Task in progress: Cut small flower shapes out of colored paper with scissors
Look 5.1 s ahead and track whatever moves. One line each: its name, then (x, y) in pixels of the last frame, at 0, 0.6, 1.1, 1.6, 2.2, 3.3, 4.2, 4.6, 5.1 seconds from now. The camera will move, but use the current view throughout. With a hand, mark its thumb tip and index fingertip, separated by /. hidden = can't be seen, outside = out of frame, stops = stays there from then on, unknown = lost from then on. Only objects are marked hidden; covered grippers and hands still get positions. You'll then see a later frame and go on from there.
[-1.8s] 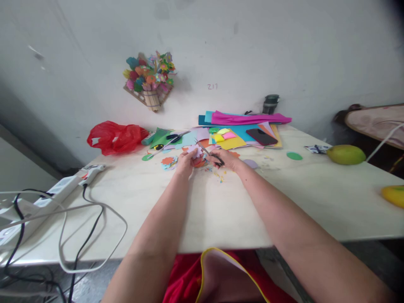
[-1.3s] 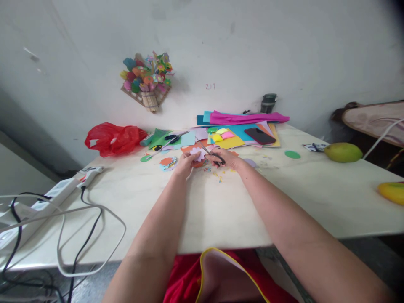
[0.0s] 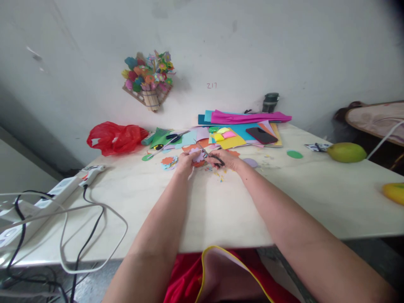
black-handled scissors: (210, 157) (210, 157) (210, 157) (214, 151) (214, 148) (215, 146) (212, 155) stops
lilac paper flower: (198, 155) (199, 155) (199, 155) (200, 155) (207, 158) (204, 153) (200, 154) (203, 155) (203, 156)
left hand: (204, 150)/(198, 152) (203, 150)/(198, 152) (203, 149)/(198, 152) (206, 151)/(201, 153) (214, 161)/(211, 150) (206, 153)/(202, 153) (203, 151)/(200, 156) (204, 152)/(201, 156) (205, 155)/(202, 158)
right hand: (202, 161)/(211, 162) (202, 162)/(209, 161) (201, 162)/(208, 161) (204, 156)/(211, 155) (209, 154)/(211, 149) (206, 154)/(210, 149) (200, 156)/(208, 157) (205, 154)/(211, 158) (208, 160)/(211, 160)

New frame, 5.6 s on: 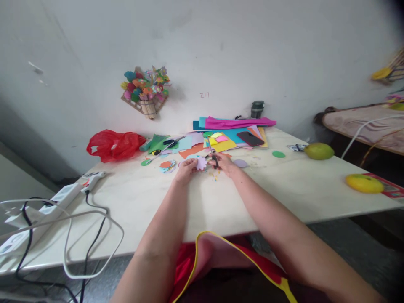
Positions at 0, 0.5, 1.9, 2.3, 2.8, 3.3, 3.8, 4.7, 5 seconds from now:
black-handled scissors: (213, 156) (213, 154) (210, 156) (211, 156) (211, 156) (210, 157) (206, 161) stops
left hand: (200, 159)/(199, 163) (205, 162)/(200, 167) (205, 163)/(201, 165) (204, 161)/(200, 164) (207, 164)/(202, 167) (205, 161)/(200, 163) (200, 156)/(196, 159) stops
right hand: (207, 163)/(208, 156) (206, 160)/(209, 154) (206, 164)/(206, 155) (205, 163)/(206, 155) (206, 162)/(206, 154) (203, 163)/(204, 156) (198, 163)/(203, 165) (197, 167)/(202, 167) (197, 167)/(203, 168)

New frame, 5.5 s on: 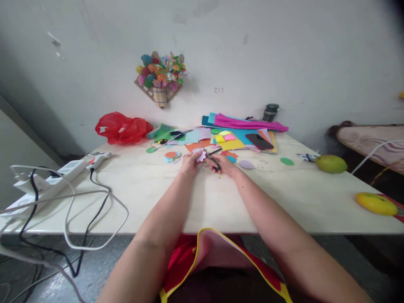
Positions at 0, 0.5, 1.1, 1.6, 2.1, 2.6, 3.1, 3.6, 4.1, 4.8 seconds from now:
black-handled scissors: (210, 157) (210, 157) (210, 156) (211, 157) (211, 157) (211, 157) (211, 157) (211, 157) (211, 156) (218, 153)
lilac paper flower: (199, 155) (200, 155) (200, 154) (200, 155) (201, 154) (200, 155) (201, 155) (200, 155) (200, 154) (207, 159)
left hand: (205, 150)/(202, 152) (205, 149)/(202, 151) (207, 149)/(203, 153) (206, 149)/(202, 152) (207, 150)/(202, 153) (207, 150)/(202, 153) (207, 150)/(202, 152) (206, 150)/(202, 152) (207, 150)/(202, 152) (215, 162)/(211, 155)
right hand: (202, 161)/(207, 163) (203, 160)/(207, 163) (203, 160)/(207, 162) (203, 160)/(208, 162) (203, 159)/(209, 162) (202, 161)/(208, 162) (202, 161)/(208, 162) (201, 161)/(208, 162) (203, 161)/(209, 161) (210, 157)/(214, 152)

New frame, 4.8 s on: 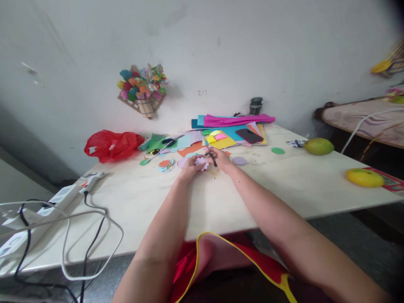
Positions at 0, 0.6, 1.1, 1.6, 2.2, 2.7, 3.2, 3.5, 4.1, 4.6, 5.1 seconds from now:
black-handled scissors: (210, 154) (209, 155) (205, 158) stops
lilac paper flower: (201, 162) (195, 158) (191, 155) stops
left hand: (208, 164)/(204, 157) (203, 157)/(198, 157) (197, 153)/(193, 155) (195, 154)/(192, 154) (196, 154)/(193, 155) (196, 155)/(193, 154) (195, 154)/(193, 154) (195, 154)/(193, 154) (195, 153)/(192, 154) (193, 150)/(191, 153) (193, 149)/(192, 153)
right hand: (203, 159)/(206, 153) (203, 161)/(206, 155) (196, 162)/(204, 165) (196, 164)/(202, 166) (195, 165)/(202, 165) (195, 166)/(202, 165) (194, 165)/(202, 165) (194, 165)/(202, 165) (195, 167)/(202, 166) stops

